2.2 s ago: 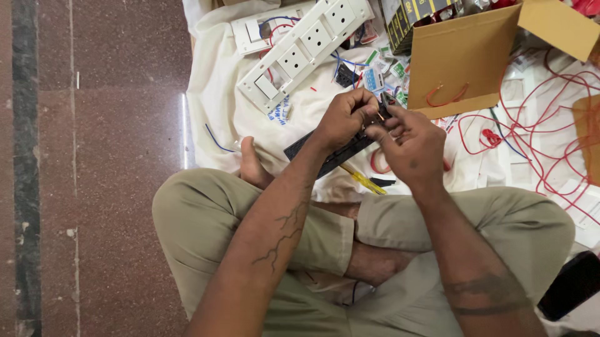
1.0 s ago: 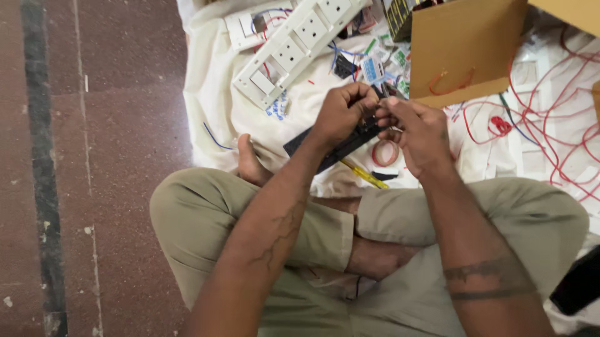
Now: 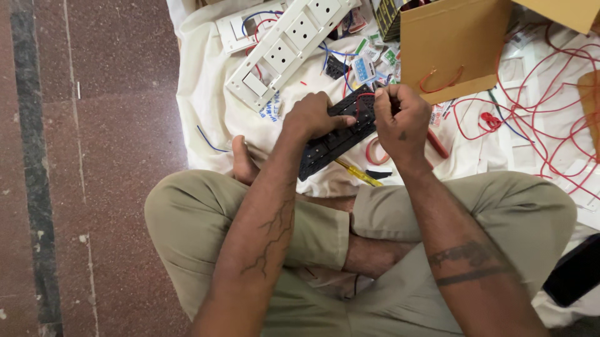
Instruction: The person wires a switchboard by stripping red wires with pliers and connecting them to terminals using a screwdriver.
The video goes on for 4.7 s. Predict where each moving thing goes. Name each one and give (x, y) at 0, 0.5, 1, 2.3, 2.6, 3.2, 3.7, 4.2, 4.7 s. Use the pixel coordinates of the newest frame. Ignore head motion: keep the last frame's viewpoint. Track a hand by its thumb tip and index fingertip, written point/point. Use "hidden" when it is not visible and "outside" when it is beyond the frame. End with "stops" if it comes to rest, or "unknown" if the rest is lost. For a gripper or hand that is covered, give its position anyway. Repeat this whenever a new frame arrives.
black switchboard panel: (336, 134) (341, 129) (351, 95) (343, 101) (342, 101) (344, 103) (343, 104) (343, 105) (355, 106)
yellow screwdriver: (356, 172) (348, 166) (367, 92) (397, 112) (390, 114) (390, 113) (391, 115) (397, 113) (417, 97)
short red wire: (366, 95) (376, 120) (346, 60) (378, 76) (382, 85) (382, 87) stops
left hand: (352, 126)/(326, 118) (348, 107)/(327, 113) (332, 56)/(344, 71) (329, 53)/(363, 82) (337, 59)/(360, 89) (336, 63)/(359, 89) (339, 62)/(358, 93) (344, 61)/(364, 88) (361, 67)/(376, 91)
right hand: (380, 89)/(382, 98) (358, 177)/(363, 168) (366, 114)/(366, 114) (392, 111)/(398, 102) (392, 108)/(393, 126) (390, 109)/(390, 114) (394, 111)/(394, 117) (393, 116)/(393, 111) (400, 105)/(408, 93)

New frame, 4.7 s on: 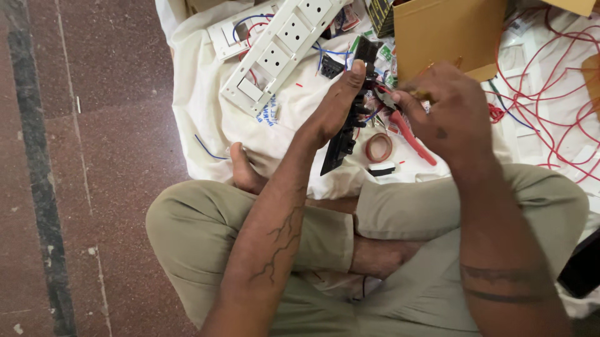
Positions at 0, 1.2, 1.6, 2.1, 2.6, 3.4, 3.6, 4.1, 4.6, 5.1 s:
yellow screwdriver: (415, 94) (407, 91) (393, 93) (391, 93) (405, 116) (397, 114) (394, 116) (389, 116) (388, 119) (391, 114)
short red wire: (382, 88) (386, 85) (376, 84) (377, 84) (366, 98) (362, 90) stops
left hand: (356, 66)/(375, 89) (351, 70)/(371, 98) (357, 76)/(373, 91) (367, 83)/(367, 99) (366, 83)/(364, 104) (348, 70)/(359, 106) (346, 69)/(358, 108) (353, 69)/(361, 110) stops
right hand: (399, 102)/(407, 89) (377, 91)/(378, 104) (370, 94)/(371, 107) (367, 96)/(370, 103) (403, 125)/(405, 105) (389, 123)/(394, 105) (380, 119)/(391, 108) (381, 118)/(394, 111) (375, 123)/(389, 111) (380, 115)/(399, 107)

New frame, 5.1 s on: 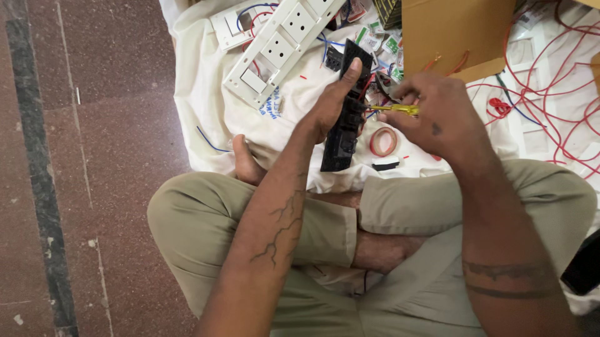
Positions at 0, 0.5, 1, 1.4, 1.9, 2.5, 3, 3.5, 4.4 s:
black switchboard panel: (348, 107) (348, 107) (349, 106) (348, 105) (348, 108) (349, 107) (350, 105) (352, 108) (316, 93)
yellow screwdriver: (396, 109) (392, 107) (397, 107) (391, 104) (392, 106) (387, 106) (384, 104) (384, 108) (380, 101)
short red wire: (367, 86) (369, 84) (371, 80) (370, 80) (372, 81) (372, 81) hidden hidden (322, 65)
left hand: (355, 62)/(366, 101) (356, 61)/(369, 103) (362, 61)/(369, 103) (363, 61)/(368, 98) (361, 62)/(368, 100) (363, 63)/(367, 100) (364, 61)/(368, 97) (374, 70)/(371, 99) (330, 57)/(320, 75)
right hand: (385, 109)/(404, 102) (379, 107)/(399, 105) (381, 114)/(400, 106) (386, 107)/(406, 105) (379, 103)/(395, 98) (391, 110)/(417, 110) (400, 113)/(408, 108) (384, 112)/(400, 112) (371, 108)/(380, 106)

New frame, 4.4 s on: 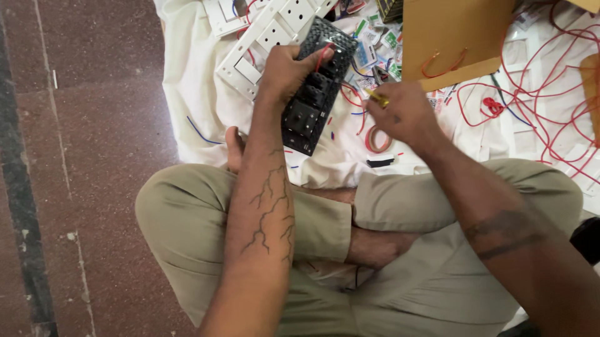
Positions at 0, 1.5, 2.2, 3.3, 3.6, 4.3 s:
black switchboard panel: (316, 86) (354, 112) stops
yellow screwdriver: (377, 97) (389, 81) (388, 81) (420, 63) (414, 68) (429, 62)
short red wire: (354, 97) (378, 57) (360, 74) (381, 68) (377, 71) (383, 69)
left hand: (330, 51)/(318, 70) (380, 65)/(383, 60) (358, 79)/(356, 89) (372, 73)/(374, 81) (369, 73)/(369, 80) (376, 73)/(375, 85)
right hand: (368, 104)/(376, 102) (373, 95)/(380, 104) (359, 87)/(369, 73) (384, 67)/(383, 70) (387, 74)/(387, 71) (400, 65)/(389, 70)

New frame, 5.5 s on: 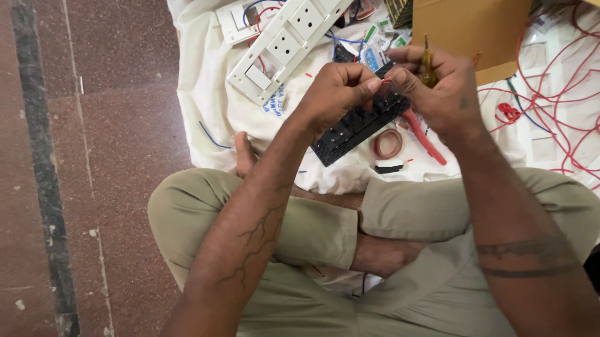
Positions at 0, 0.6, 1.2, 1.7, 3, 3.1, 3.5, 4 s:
yellow screwdriver: (427, 65) (412, 73) (407, 74) (394, 82) (398, 80) (406, 72) (418, 73) (413, 74)
short red wire: (383, 81) (374, 84) (372, 84) (371, 80) (343, 50) (342, 51) (354, 72) (316, 89)
left hand: (378, 84)/(374, 95) (371, 88)/(369, 81) (368, 88)/(367, 82) (369, 81)/(367, 75) (365, 66)/(360, 61) (366, 69)/(360, 61) (351, 83)/(342, 79) (341, 103)/(330, 104)
right hand: (397, 73)/(394, 65) (384, 85)/(382, 85) (380, 83)/(382, 90) (380, 87)/(388, 86) (372, 82)/(380, 82) (376, 77)/(378, 77) (394, 88)/(396, 72) (403, 78)/(417, 65)

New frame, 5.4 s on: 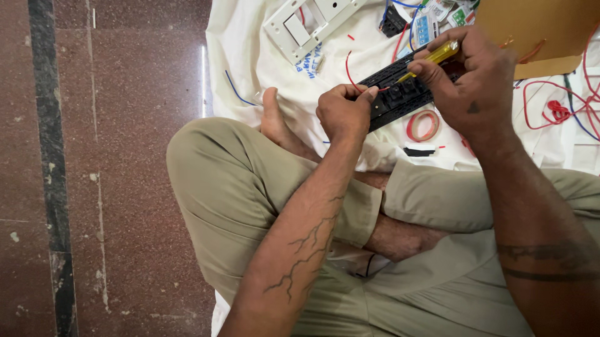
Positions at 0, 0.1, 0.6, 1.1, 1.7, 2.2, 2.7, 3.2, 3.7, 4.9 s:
yellow screwdriver: (429, 61) (427, 63) (422, 63) (414, 69) (406, 77) hidden hidden hidden hidden hidden
short red wire: (350, 75) (350, 75) (353, 76) (356, 75) (359, 72) (377, 74) (373, 78) stops
left hand: (373, 89)/(365, 95) (373, 89)/(365, 94) (374, 89)/(366, 97) (376, 88)/(369, 96) (381, 85)/(372, 93) (383, 90)/(376, 94) stops
right hand: (413, 61)/(436, 48) (412, 67)/(432, 51) (400, 73)/(433, 62) (391, 88)/(386, 81) (403, 79)/(406, 67) (411, 81)/(434, 70) (403, 73)/(427, 65) (407, 78)/(427, 72) (401, 71)/(426, 68) (400, 83)/(414, 72)

